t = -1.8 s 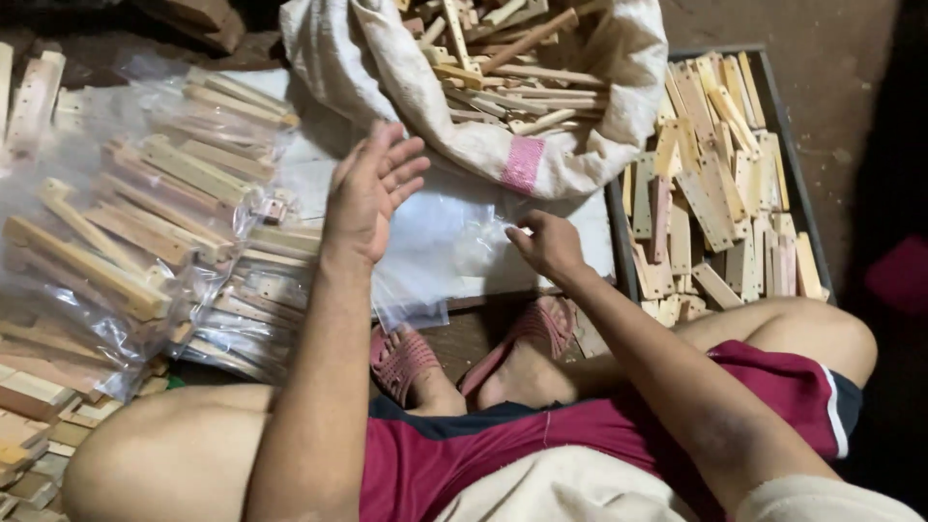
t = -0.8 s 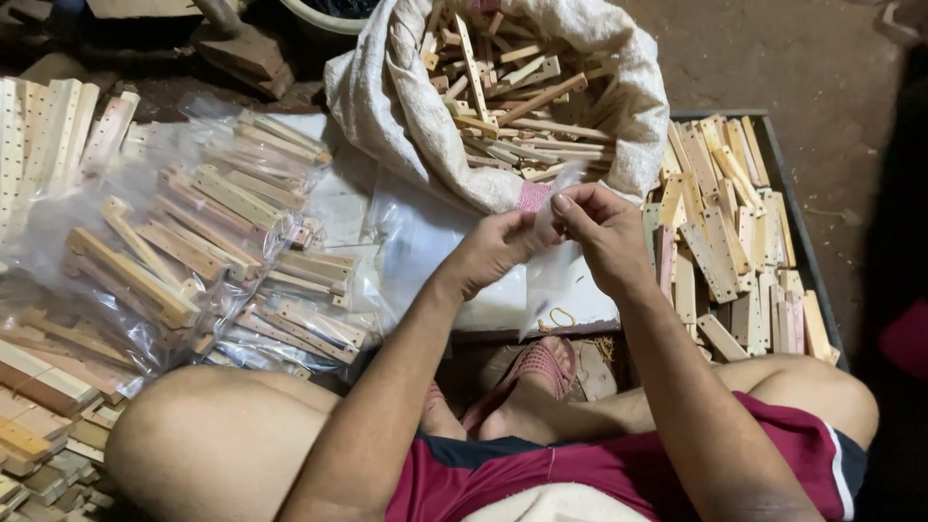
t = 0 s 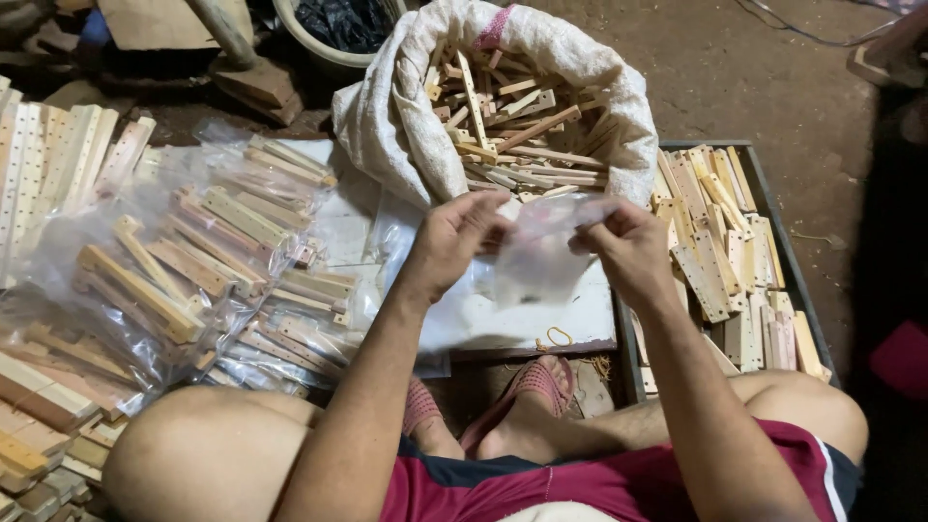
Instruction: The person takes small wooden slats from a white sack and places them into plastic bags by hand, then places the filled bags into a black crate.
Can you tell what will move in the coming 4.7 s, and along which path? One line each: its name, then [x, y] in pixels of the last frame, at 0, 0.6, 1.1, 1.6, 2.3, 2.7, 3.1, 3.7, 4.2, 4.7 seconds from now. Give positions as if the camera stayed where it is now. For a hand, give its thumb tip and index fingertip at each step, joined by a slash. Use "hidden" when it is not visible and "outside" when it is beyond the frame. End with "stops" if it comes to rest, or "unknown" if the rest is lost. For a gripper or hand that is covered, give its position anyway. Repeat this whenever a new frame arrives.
clear plastic bag: [539, 254] [551, 237] [557, 246] [546, 265] [523, 254] [548, 275] [554, 267] [567, 268] [563, 259] [566, 271]
pink wooden slat: [657, 286] [657, 286] [657, 286] [657, 286] [657, 286] [657, 286] [657, 286] [651, 275] [620, 287] [595, 277]
left hand: [498, 213]/[504, 194] [530, 219]/[534, 234] [536, 228]/[542, 245] [535, 239]/[533, 263] [525, 255]/[507, 253] [527, 268]/[531, 264] [530, 265]/[524, 262] [549, 259]/[548, 258] [549, 254]/[550, 263] [548, 255]/[548, 255]
right hand: [567, 219]/[571, 212] [526, 240]/[545, 216] [564, 230]/[576, 237] [542, 265]/[559, 248] [513, 288]/[519, 289] [548, 267]/[559, 271] [575, 254]/[573, 265] [641, 308]/[658, 319] [656, 294]/[668, 291] [624, 269]/[645, 284]

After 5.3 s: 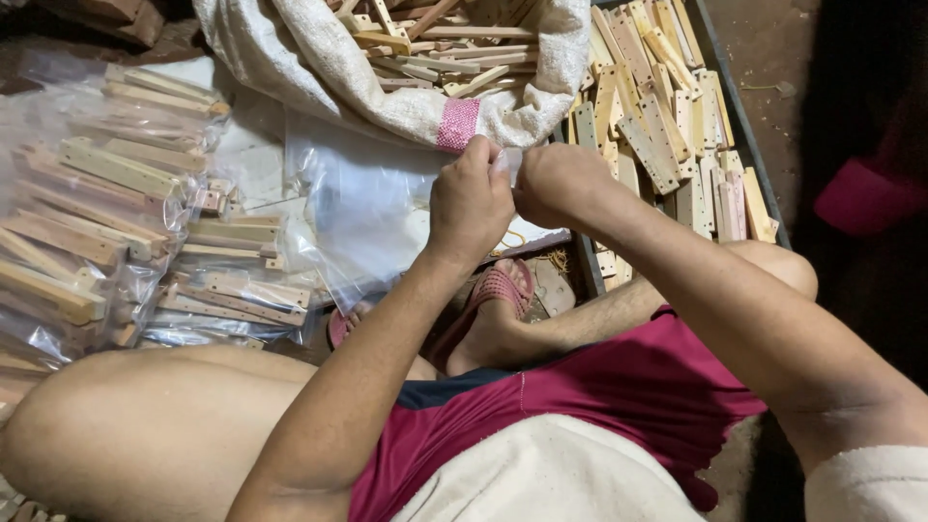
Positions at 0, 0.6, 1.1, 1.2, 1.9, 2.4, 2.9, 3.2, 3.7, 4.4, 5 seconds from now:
clear plastic bag: [508, 177] [518, 177] [518, 196] [517, 201] [528, 205] [522, 218] [504, 216] [483, 212] [415, 179] [404, 164] [426, 183]
gray-green wooden slat: [584, 128] [584, 128] [595, 148] [622, 136] [546, 208] hidden hidden hidden hidden hidden hidden
thin grayish wooden stick: hidden hidden hidden hidden hidden hidden hidden hidden [456, 84] [496, 19] hidden
left hand: [500, 165]/[502, 168] [493, 181]/[497, 171] [487, 174]/[485, 165] [487, 180]/[485, 163] [517, 187]/[514, 162] [506, 199]/[511, 168] [475, 200]/[476, 200] [451, 186]/[454, 197] [384, 152]/[389, 149] [370, 138]/[375, 139] [402, 149]/[412, 154]
right hand: [521, 196]/[545, 200] [550, 151]/[542, 135] [610, 188]/[612, 195] [632, 175]/[629, 181] [568, 192]/[576, 195] [515, 199]/[556, 150] [518, 199]/[508, 195] [486, 193]/[482, 192] [473, 105]/[475, 75] [574, 18]/[579, 49] [439, 178]/[430, 170]

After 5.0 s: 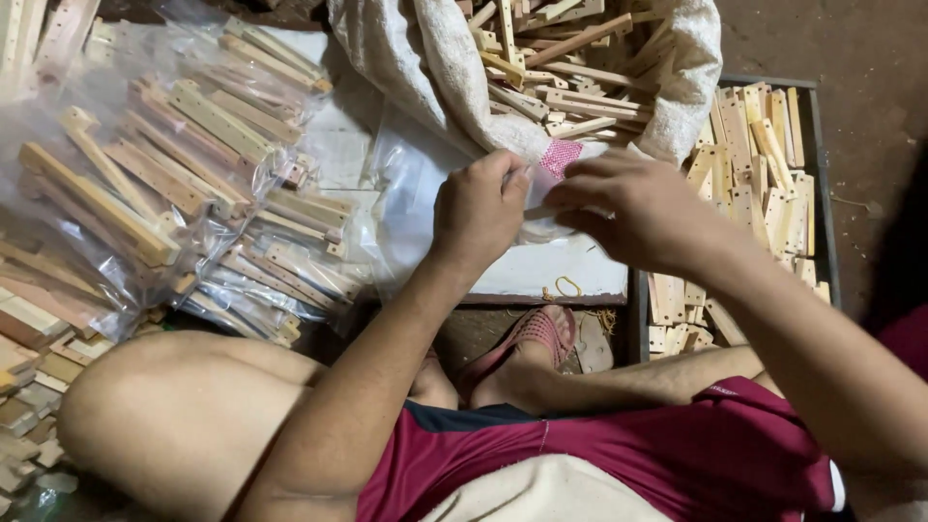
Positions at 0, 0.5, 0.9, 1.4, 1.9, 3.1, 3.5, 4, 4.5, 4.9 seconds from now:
clear plastic bag: [536, 210] [526, 203] [533, 205] [532, 210] [536, 199] [539, 215] [553, 200] [675, 23] [692, 21] [688, 47]
left hand: [525, 174]/[529, 180] [518, 179]/[524, 182] [514, 182]/[521, 182] [506, 188]/[511, 183] [513, 176]/[519, 178] [523, 189]/[531, 186] [570, 174]/[558, 169] [510, 119]/[571, 108] [579, 158]/[594, 124] [591, 170]/[575, 154]
right hand: [558, 212]/[552, 202] [531, 198]/[537, 187] [533, 185]/[533, 172] [542, 122]/[549, 114] [555, 143]/[554, 139] [554, 201]/[572, 150] [573, 161]/[578, 172] outside outside outside/[703, 14]

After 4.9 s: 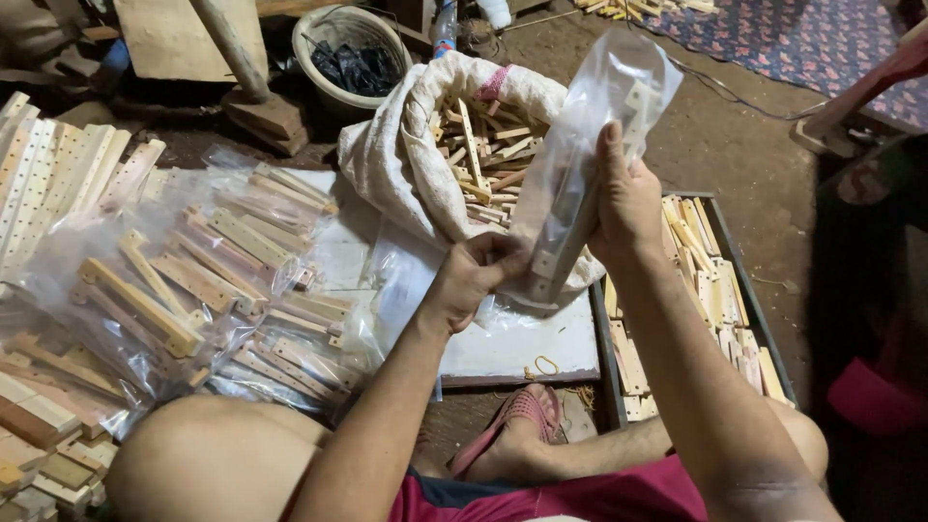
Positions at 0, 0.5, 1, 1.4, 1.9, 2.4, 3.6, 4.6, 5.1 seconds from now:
clear plastic bag: [587, 171] [594, 151] [588, 164] [596, 162] [594, 173] [599, 181] [594, 195] [505, 271] [482, 240]
left hand: [533, 254]/[521, 243] [540, 251]/[529, 221] [549, 261]/[535, 235] [528, 237]/[518, 224] [520, 233]/[511, 218] [515, 230]/[503, 227] [532, 252]/[529, 229] [505, 279]/[476, 278] [486, 233]/[481, 244]
right hand: [615, 128]/[596, 152] [658, 125]/[603, 119] [565, 186]/[579, 162] [594, 169]/[603, 168] [599, 166]/[598, 170] [601, 168]/[611, 162] [578, 209]/[584, 182] [513, 263]/[519, 225] [533, 253]/[552, 230]

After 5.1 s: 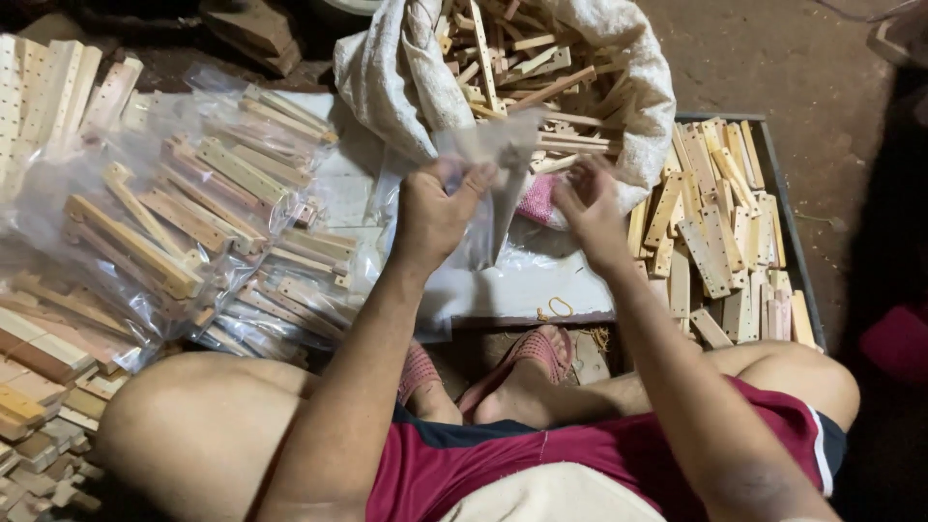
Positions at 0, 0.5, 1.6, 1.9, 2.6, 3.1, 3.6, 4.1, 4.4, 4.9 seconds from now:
clear plastic bag: [490, 181] [441, 138] [476, 206] [497, 203] [517, 237] [490, 236] [332, 180] [93, 245] [75, 225] [135, 249]
left hand: [494, 173]/[489, 186] [499, 136]/[416, 80] [462, 76]/[465, 96] [496, 196]/[474, 199] [532, 247]/[525, 228] [472, 168]/[498, 190] [333, 193]/[324, 183] [104, 232]/[83, 247] [120, 224]/[73, 227] [322, 142]/[354, 162]
right hand: [550, 193]/[572, 165] [500, 229]/[490, 204] [466, 274]/[464, 257] [489, 276]/[482, 261] [572, 166]/[572, 157] [507, 290]/[502, 240] [376, 258]/[405, 262] [148, 255]/[169, 244] [147, 241]/[171, 228] [434, 233]/[432, 216]

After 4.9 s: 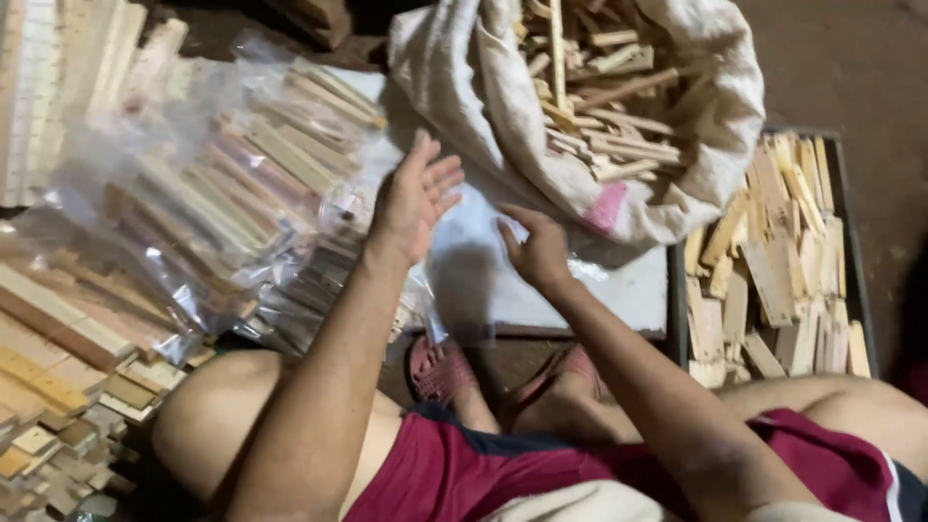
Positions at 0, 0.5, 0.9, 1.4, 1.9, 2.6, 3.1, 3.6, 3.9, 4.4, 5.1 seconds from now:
clear plastic bag: [467, 254] [507, 267] [621, 256] [652, 250] [669, 246] [616, 266] [638, 369] [658, 290] [649, 291] [649, 282] [702, 300]
left hand: [416, 126]/[430, 146] [548, 159]/[541, 167] [641, 278]/[610, 182] [642, 191]/[614, 217] [602, 196]/[565, 231] [574, 187]/[569, 213] [687, 297]/[670, 270] [667, 270]/[657, 262] [636, 258]/[627, 256] [617, 268]/[606, 275] [693, 267]/[687, 261]
right hand: [501, 226]/[500, 208] [543, 253]/[548, 263] [639, 211]/[637, 227] [712, 255]/[641, 244] [781, 214]/[755, 244] [659, 277]/[644, 278] [670, 266]/[651, 316] [648, 299]/[660, 304] [686, 261]/[679, 294] [680, 264]/[680, 253] [776, 263]/[751, 264]

